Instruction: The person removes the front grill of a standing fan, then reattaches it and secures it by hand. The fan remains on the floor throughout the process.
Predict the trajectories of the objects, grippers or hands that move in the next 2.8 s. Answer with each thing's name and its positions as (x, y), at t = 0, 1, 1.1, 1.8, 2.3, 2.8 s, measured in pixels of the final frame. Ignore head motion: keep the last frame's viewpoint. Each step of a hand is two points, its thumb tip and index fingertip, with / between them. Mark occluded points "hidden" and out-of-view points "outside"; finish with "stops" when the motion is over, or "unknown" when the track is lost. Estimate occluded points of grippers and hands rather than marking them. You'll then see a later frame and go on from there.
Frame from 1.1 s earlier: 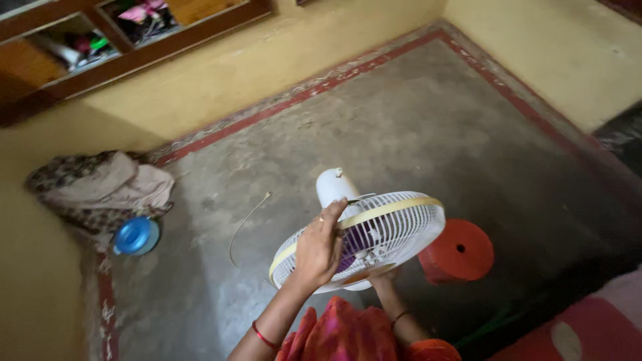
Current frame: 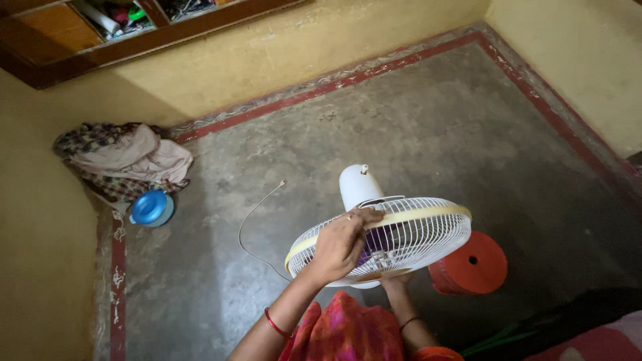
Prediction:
left hand: (361, 233)/(375, 219) (359, 224)/(354, 192) (357, 225)/(356, 191) (363, 237)/(377, 226) (386, 256)/(378, 225) (387, 252)/(380, 223)

